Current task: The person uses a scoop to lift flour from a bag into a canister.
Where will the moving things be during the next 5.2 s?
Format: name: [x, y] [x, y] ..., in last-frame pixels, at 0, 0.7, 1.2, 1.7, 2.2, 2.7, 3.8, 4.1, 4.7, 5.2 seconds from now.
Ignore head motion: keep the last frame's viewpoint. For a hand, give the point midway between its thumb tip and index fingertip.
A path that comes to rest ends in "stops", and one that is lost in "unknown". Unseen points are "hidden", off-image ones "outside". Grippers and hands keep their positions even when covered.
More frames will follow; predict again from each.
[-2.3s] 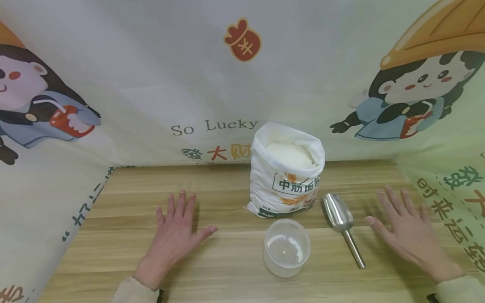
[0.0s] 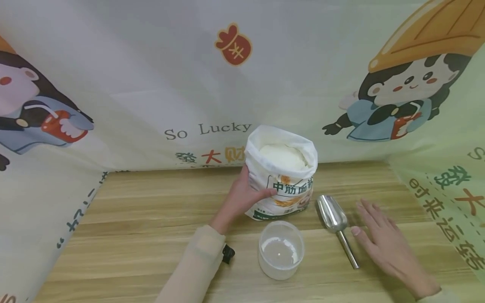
metal flour scoop: [336, 221] [336, 221] [334, 220] [335, 220] [333, 220] [346, 216] [324, 154] [314, 156] [300, 158] [291, 157]
right hand: [342, 209] [330, 215] [327, 225] [330, 236] [332, 237] [347, 223] [335, 166] [325, 166] [306, 166] [294, 163]

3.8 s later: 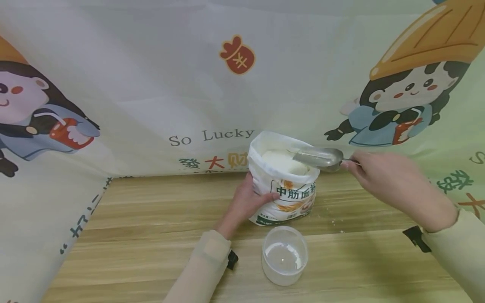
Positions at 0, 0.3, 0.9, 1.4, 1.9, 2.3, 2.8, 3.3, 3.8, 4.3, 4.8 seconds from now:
metal flour scoop: [327, 159] [316, 161] [303, 163] [294, 162] [291, 162] [287, 160] [285, 160] [284, 157] [286, 153] [297, 153] [303, 159]
right hand: [338, 171] [328, 170] [309, 171] [297, 168] [293, 168] [289, 167] [285, 166] [288, 167] [294, 164] [305, 165] [311, 171]

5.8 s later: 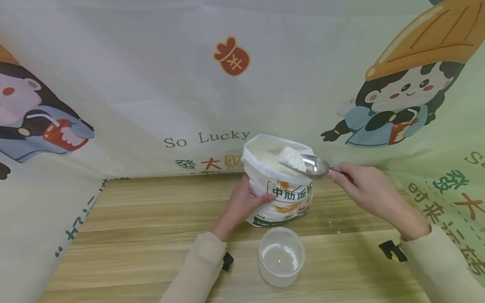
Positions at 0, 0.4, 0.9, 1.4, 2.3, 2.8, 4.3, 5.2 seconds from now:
metal flour scoop: [312, 166] [315, 171] [316, 188] [318, 214] [309, 242] [308, 239] [318, 231] [332, 197]
clear plastic canister: [281, 257] [281, 257] [281, 257] [281, 257] [281, 257] [286, 258] [302, 249] [302, 249]
right hand: [322, 177] [324, 183] [326, 198] [324, 220] [318, 238] [315, 235] [325, 223] [340, 202]

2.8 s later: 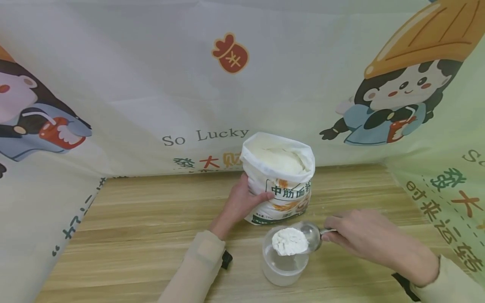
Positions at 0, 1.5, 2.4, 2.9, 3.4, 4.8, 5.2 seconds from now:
metal flour scoop: [307, 237] [316, 229] [331, 195] [322, 167] [313, 160] [295, 162] [291, 161]
clear plastic canister: [285, 256] [301, 247] stops
right hand: [314, 233] [323, 221] [339, 200] [335, 177] [326, 171] [298, 168] [293, 168]

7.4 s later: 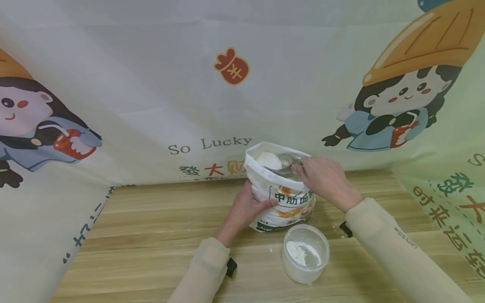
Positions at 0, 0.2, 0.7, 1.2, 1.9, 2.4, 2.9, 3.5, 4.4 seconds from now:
metal flour scoop: [285, 163] [284, 162] [286, 161] [293, 160] [303, 162] [309, 165] [315, 168] [329, 175] [343, 207]
right hand: [290, 171] [290, 170] [294, 171] [301, 170] [312, 174] [320, 178] [325, 180] [336, 188] [351, 217]

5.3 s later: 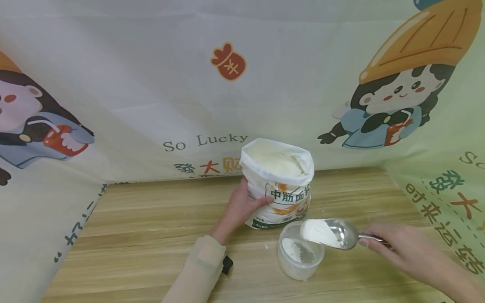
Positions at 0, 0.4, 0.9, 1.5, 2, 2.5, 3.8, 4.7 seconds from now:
metal flour scoop: [339, 234] [335, 238] [328, 239] [323, 238] [321, 235] [324, 232] [335, 193] [319, 167]
right hand: [345, 237] [341, 238] [336, 237] [333, 234] [329, 231] [333, 229] [343, 199] [332, 178]

